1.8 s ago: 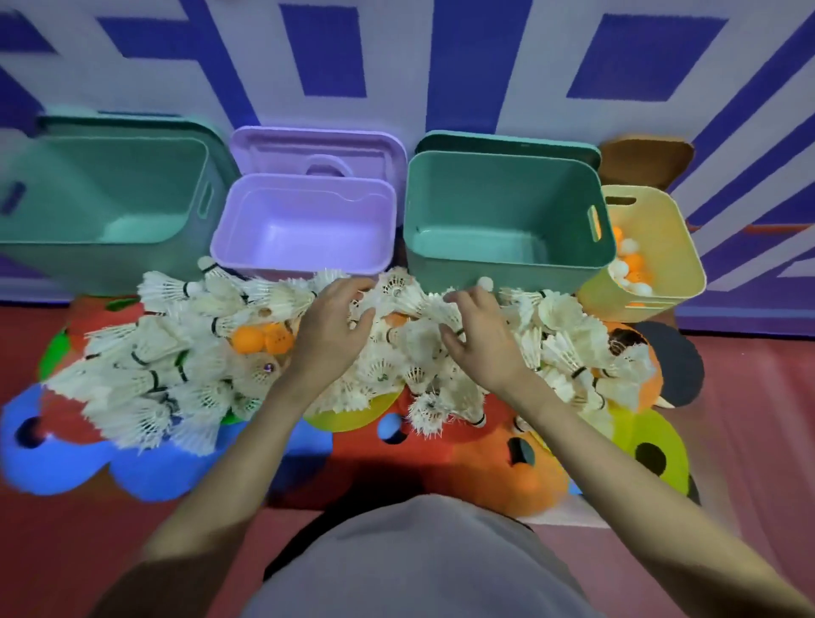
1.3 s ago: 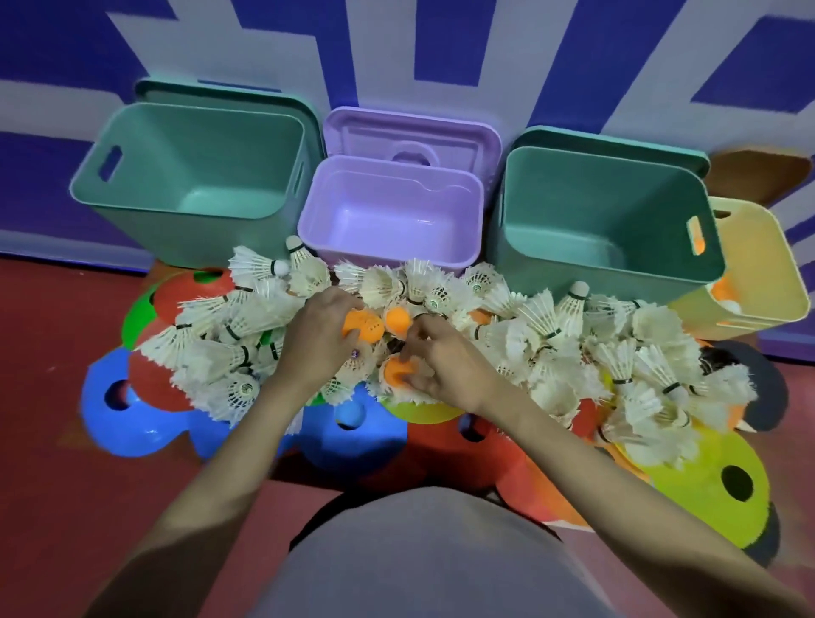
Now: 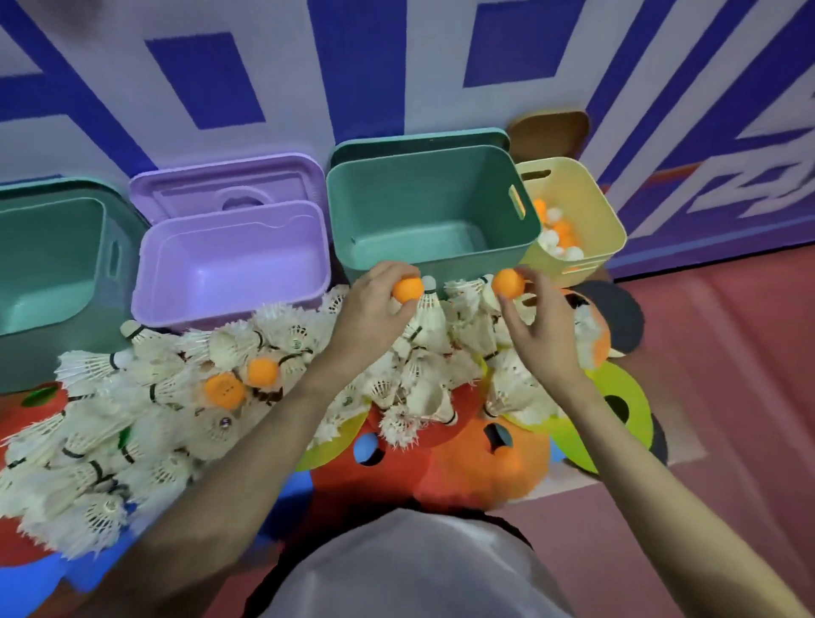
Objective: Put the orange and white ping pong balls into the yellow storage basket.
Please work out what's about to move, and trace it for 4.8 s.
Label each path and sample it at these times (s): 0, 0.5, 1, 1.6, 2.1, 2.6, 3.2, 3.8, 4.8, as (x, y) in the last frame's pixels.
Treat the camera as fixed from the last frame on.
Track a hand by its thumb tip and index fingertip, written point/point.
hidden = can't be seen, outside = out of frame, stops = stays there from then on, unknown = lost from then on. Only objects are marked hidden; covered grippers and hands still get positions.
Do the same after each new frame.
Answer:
orange ping pong ball: (407, 289) (585, 195) hidden hidden hidden hidden hidden hidden hidden
orange ping pong ball: (508, 283) (615, 215) hidden hidden hidden hidden hidden hidden hidden
orange ball with dark dots: (224, 390) (224, 390) (224, 390) (233, 387) (240, 384) (153, 371) (168, 364) (373, 289) hidden
orange ping pong ball: (261, 371) (261, 371) (261, 371) (261, 371) (262, 368) (267, 366) (263, 368) (506, 268) hidden
left hand: (411, 302)/(416, 276) (583, 207)/(587, 182) (486, 232)/(491, 212) (261, 366)/(259, 344) (239, 385)/(221, 366) (155, 374)/(135, 359) (170, 370)/(150, 351) (382, 300)/(367, 275) (554, 219)/(555, 200)
right hand: (502, 294)/(515, 274) (611, 216)/(623, 196) (543, 258)/(546, 242) (318, 378)/(311, 352) (259, 375)/(247, 354) (268, 372)/(270, 376) (250, 378)/(253, 357) (500, 273)/(509, 256) (597, 236)/(602, 228)

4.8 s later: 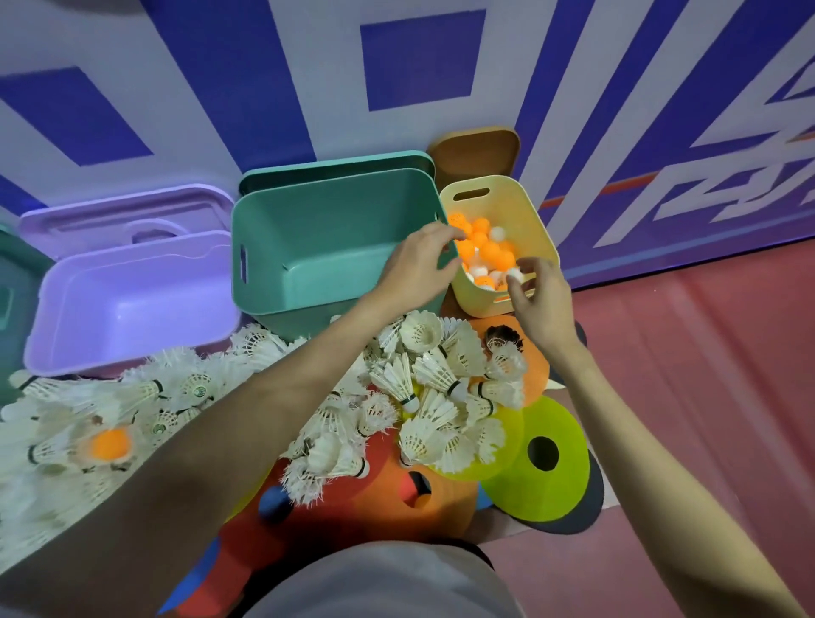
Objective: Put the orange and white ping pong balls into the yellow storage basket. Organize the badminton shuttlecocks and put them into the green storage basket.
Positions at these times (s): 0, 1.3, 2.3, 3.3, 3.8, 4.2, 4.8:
orange ping pong ball: (110, 443) hidden (88, 438) (292, 364) (476, 304) (509, 254) hidden
stack of white shuttlecocks: hidden hidden hidden hidden (296, 393) (331, 381) (322, 397)
left hand: (457, 258)/(461, 236) (65, 455)/(88, 452) (68, 447)/(57, 431) (124, 435)/(117, 445) (294, 380)/(288, 381) (318, 324)/(350, 353) (336, 380)/(337, 353)
right hand: (509, 273)/(517, 262) (179, 456)/(175, 428) (136, 467)/(118, 416) (261, 387)/(277, 349) (459, 313)/(477, 292) (498, 256)/(521, 240) (427, 334)/(437, 317)

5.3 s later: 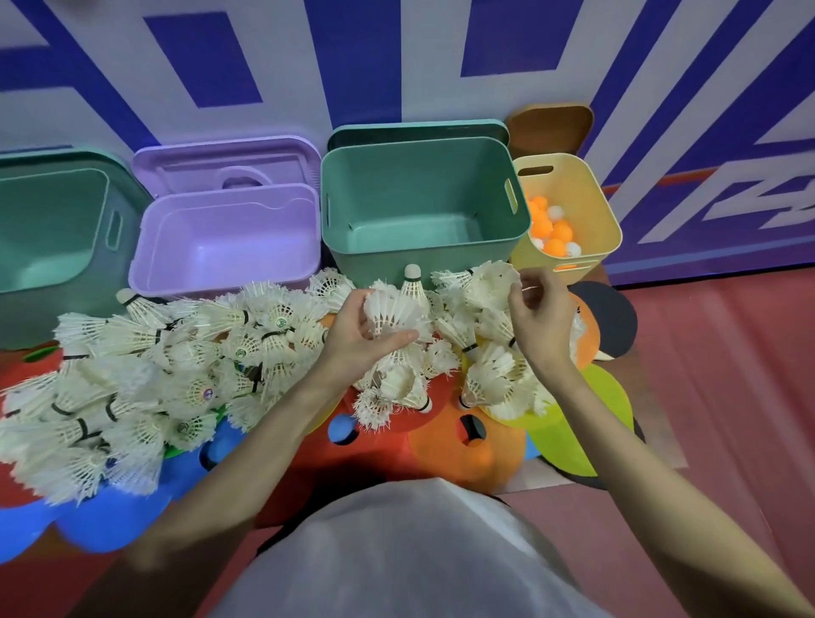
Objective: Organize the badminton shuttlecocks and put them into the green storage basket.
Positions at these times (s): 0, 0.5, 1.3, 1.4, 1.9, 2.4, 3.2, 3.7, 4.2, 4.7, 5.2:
stack of white shuttlecocks: (391, 315) (388, 324) (345, 353) (345, 354) (337, 357) (326, 346) (316, 326) (317, 328) (338, 328) (336, 317) (325, 315)
white shuttlecock: (493, 285) (411, 313) hidden hidden hidden hidden hidden hidden hidden hidden hidden
white shuttlecock: hidden hidden (398, 380) (397, 379) (357, 304) hidden hidden hidden hidden hidden hidden
white shuttlecock: hidden hidden hidden hidden hidden hidden hidden (390, 301) (360, 302) hidden hidden
left hand: (426, 334)/(392, 300) (411, 355)/(397, 309) (358, 385)/(344, 355) (359, 389)/(345, 358) (352, 392)/(339, 358) (354, 364)/(330, 321) (328, 350)/(297, 308) (326, 357)/(297, 313) (348, 362)/(320, 313) (348, 352)/(323, 306) (342, 345)/(309, 297)
right hand: (516, 283)/(515, 278) (431, 305)/(426, 295) (404, 404)/(404, 396) (406, 400)/(411, 401) (369, 318)/(375, 322) (347, 340)/(344, 340) (388, 338)/(387, 339) (417, 276)/(410, 283) (390, 292)/(376, 298) (409, 285)/(399, 283) (401, 302)/(403, 305)

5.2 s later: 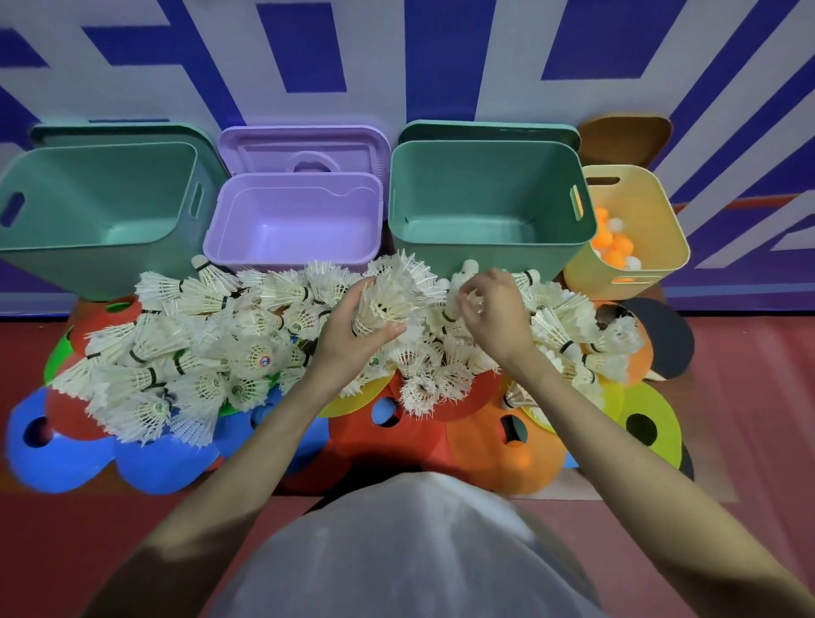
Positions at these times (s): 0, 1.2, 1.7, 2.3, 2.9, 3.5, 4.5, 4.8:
stack of white shuttlecocks: (390, 296) (474, 208) (462, 252) (462, 259) (470, 247) stops
stack of white shuttlecocks: hidden hidden hidden hidden hidden (406, 324) (395, 277) (386, 278)
left hand: (405, 326)/(377, 277) (456, 231)/(457, 203) (448, 267)/(452, 243) (454, 249)/(451, 247) (419, 284)/(425, 264) (404, 343)/(409, 293) (406, 310)/(393, 279) (396, 304)/(376, 272)
right hand: (462, 292)/(462, 296) (505, 210)/(515, 198) (502, 248)/(502, 243) (491, 246)/(497, 247) (452, 300)/(444, 285) (445, 327)/(426, 308) (405, 291)/(409, 261) (410, 293)/(417, 255)

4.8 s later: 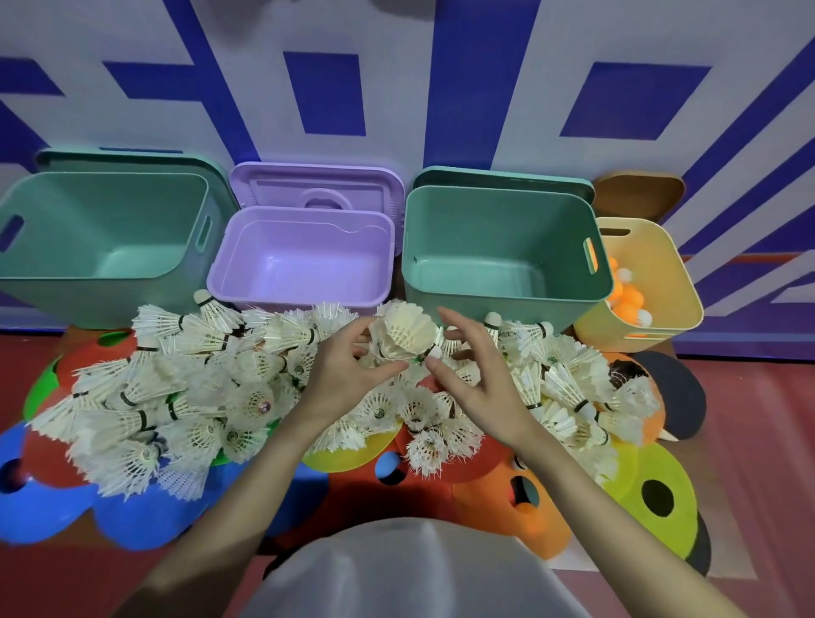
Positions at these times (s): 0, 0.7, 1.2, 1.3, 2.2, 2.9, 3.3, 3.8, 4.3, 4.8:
stack of white shuttlecocks: (401, 333) (353, 345) (358, 347) (363, 350) (381, 343) (451, 313) (553, 222) (580, 233) (558, 263) (554, 266)
white shuttlecock: hidden (391, 386) (416, 293) (392, 317) hidden hidden hidden hidden hidden hidden
white shuttlecock: hidden hidden hidden hidden (419, 399) (507, 282) hidden hidden hidden hidden
left hand: (410, 361)/(390, 325) (374, 367)/(340, 333) (375, 369)/(355, 342) (382, 373)/(367, 346) (391, 369)/(371, 334) (437, 343)/(427, 306) (509, 270)/(502, 237) (539, 285)/(539, 269) (528, 312)/(529, 291) (534, 306)/(534, 285)
right hand: (428, 356)/(436, 314) (391, 402)/(383, 398) (439, 310)/(432, 303) (417, 323)/(411, 317) (431, 417)/(425, 409) (528, 294)/(524, 293) (576, 240)/(569, 241) (588, 250)/(582, 245) (577, 272)/(564, 249) (574, 277)/(556, 254)

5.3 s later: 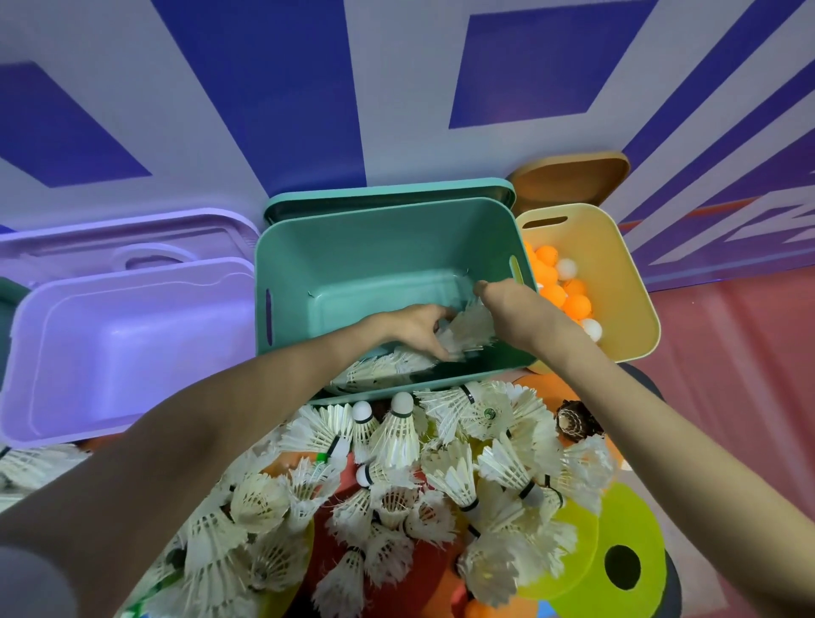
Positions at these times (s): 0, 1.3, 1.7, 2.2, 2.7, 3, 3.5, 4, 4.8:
stack of white shuttlecocks: (466, 330) (457, 336) (448, 358) (470, 376) (470, 376) (470, 376) (470, 376) hidden hidden
stack of white shuttlecocks: hidden hidden hidden (399, 427) (404, 429) (415, 424) (398, 432) (399, 463) (415, 469)
left hand: (447, 356)/(455, 320) (432, 355)/(437, 331) (437, 342)/(428, 346) (410, 339)/(409, 335) (365, 454)/(411, 457) (374, 449)/(404, 452) (363, 459)/(383, 439) (401, 548)/(381, 481) (417, 552)/(391, 497)
right hand: (505, 311)/(482, 296) (500, 326)/(485, 316) (480, 325)/(470, 320) (474, 327)/(473, 328) (471, 442)/(452, 419) (469, 483)/(442, 448) (485, 498)/(482, 502) (420, 541)/(419, 539) (478, 551)/(469, 518)

